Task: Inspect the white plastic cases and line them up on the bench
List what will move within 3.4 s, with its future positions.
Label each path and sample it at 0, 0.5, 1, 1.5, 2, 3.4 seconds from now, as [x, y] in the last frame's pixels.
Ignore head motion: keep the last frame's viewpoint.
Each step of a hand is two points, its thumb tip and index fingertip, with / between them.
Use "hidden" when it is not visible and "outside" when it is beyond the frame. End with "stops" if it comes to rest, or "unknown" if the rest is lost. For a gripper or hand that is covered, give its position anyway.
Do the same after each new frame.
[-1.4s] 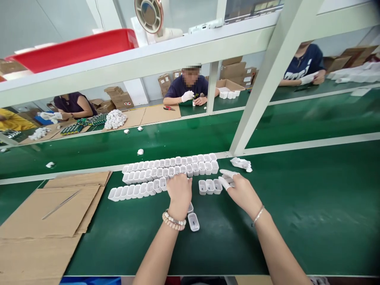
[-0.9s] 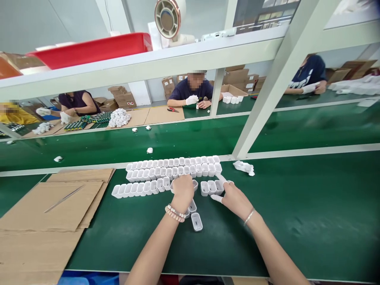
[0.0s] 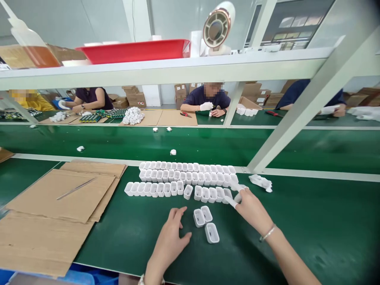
white plastic case: [199, 218] [199, 216] [174, 213] [171, 228] [174, 231] [172, 232]
white cap with circuit board: [173, 152] [177, 152] [184, 170] [187, 225] [176, 225] [172, 225]
left hand: [186, 232]/[188, 208] [199, 229]/[195, 209] [173, 221]/[169, 203] [167, 235]/[169, 215] [170, 237]/[171, 214] [173, 241]/[170, 219]
right hand: [241, 202]/[236, 201] [179, 152]/[180, 150] [190, 175]/[187, 160] [198, 230]/[184, 208] [199, 233]/[185, 214] [192, 234]/[186, 215]

